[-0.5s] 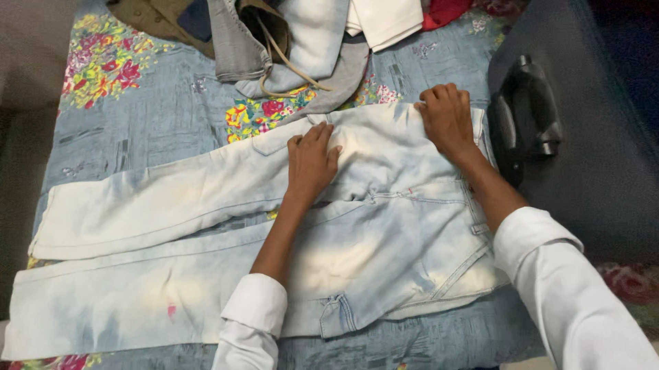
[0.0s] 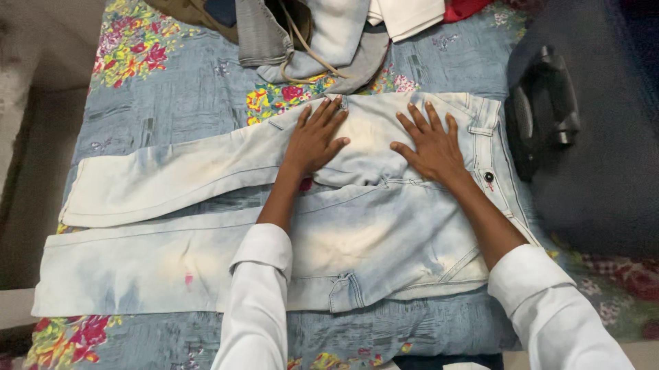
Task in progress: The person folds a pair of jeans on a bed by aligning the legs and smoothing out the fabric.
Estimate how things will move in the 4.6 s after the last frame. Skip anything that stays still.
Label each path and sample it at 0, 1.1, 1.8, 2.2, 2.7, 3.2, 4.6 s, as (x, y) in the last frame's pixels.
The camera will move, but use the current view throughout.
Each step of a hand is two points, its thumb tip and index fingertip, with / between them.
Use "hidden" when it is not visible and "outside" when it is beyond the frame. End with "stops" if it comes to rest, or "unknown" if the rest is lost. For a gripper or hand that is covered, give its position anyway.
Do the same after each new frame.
light blue faded jeans: (332, 206) (325, 204) (322, 202) (322, 198) (325, 196) (326, 197) (328, 192)
left hand: (348, 141)/(345, 111) (267, 118)/(248, 100) (210, 139)/(208, 131) (194, 117)/(197, 114) (163, 132)/(164, 122) (167, 135)/(156, 108) (114, 139)/(117, 126)
right hand: (392, 148)/(400, 116) (394, 151)/(402, 118) (395, 149)/(403, 116) (395, 152)/(401, 118) (395, 150)/(401, 117) (395, 150)/(401, 117) (228, 171)/(215, 150)

